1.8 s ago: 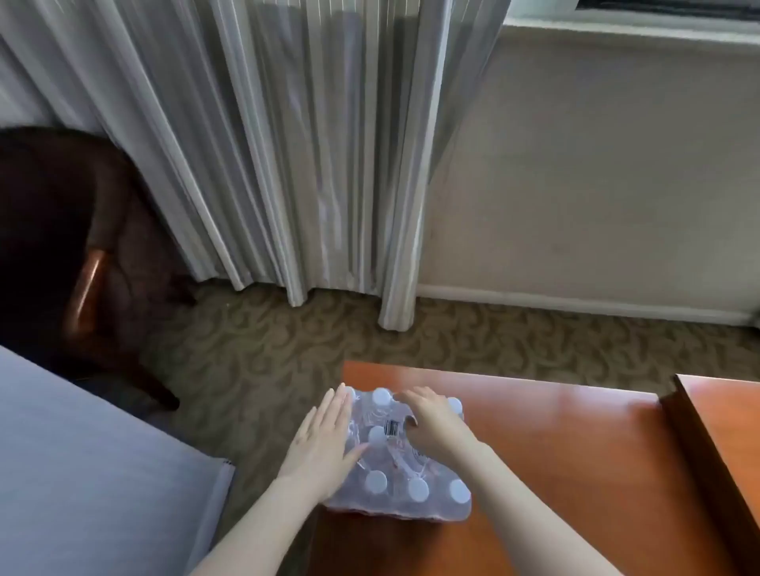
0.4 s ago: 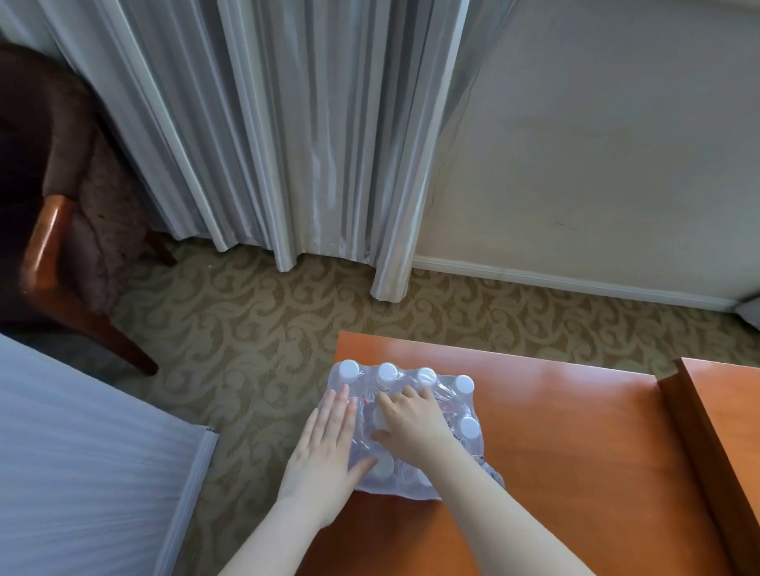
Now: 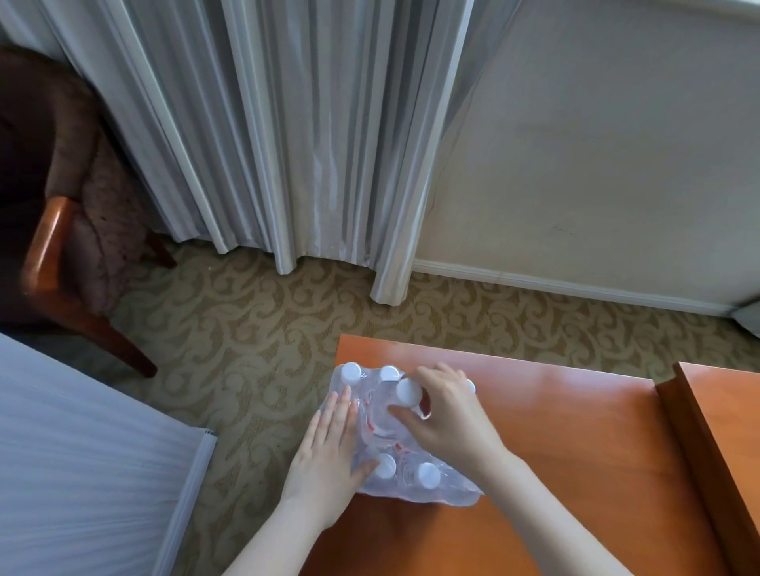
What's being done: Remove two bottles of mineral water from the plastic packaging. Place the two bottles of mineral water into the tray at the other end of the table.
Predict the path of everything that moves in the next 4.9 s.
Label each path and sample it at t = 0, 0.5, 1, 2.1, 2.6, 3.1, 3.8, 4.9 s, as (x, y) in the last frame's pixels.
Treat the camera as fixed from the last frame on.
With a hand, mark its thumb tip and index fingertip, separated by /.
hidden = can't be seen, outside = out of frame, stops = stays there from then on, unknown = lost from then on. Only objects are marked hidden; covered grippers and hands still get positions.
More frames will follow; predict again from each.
clear water bottle with white cap: (391, 418) (417, 413) (376, 399) (385, 370) (502, 354) outside hidden hidden
clear water bottle with white cap: hidden hidden (431, 428) (465, 379) (664, 418) hidden hidden hidden
left hand: (380, 450)/(350, 390) (442, 414)/(433, 319) (410, 362)/(409, 356) (427, 320)/(418, 325) (577, 289)/(545, 301) outside unknown
right hand: (389, 404)/(410, 399) (400, 370)/(428, 366) (449, 358)/(454, 344) (467, 343)/(469, 328) (675, 321)/(665, 324) unknown

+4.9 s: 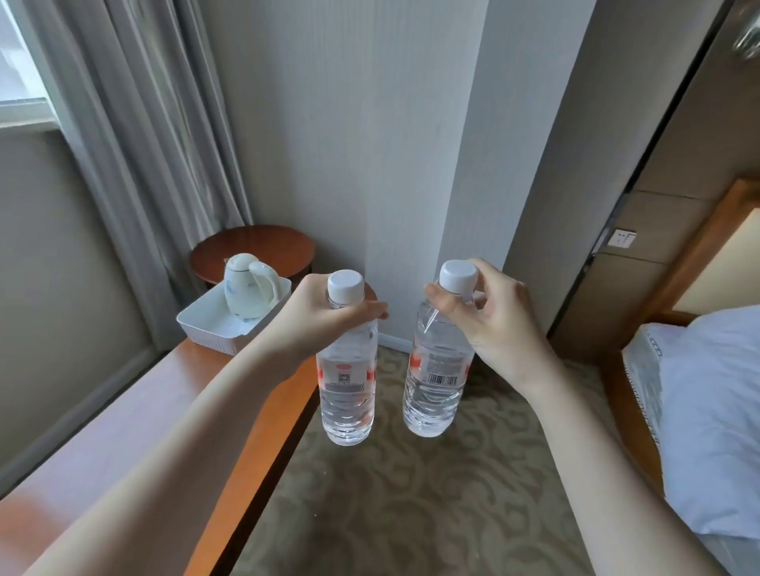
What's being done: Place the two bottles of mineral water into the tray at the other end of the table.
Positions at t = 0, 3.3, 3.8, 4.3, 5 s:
clear water bottle with white cap: (347, 363) (289, 305) (228, 269) (201, 289) (203, 294)
clear water bottle with white cap: (439, 355) (297, 294) (244, 244) (215, 271) (213, 278)
left hand: (388, 302)/(381, 310) (287, 300)/(276, 307) (219, 257)/(208, 259) (188, 275)/(180, 280) (200, 286)/(185, 277)
right hand: (427, 284)/(444, 292) (293, 289)/(287, 289) (234, 240)/(232, 237) (205, 266)/(201, 263) (208, 272)/(189, 273)

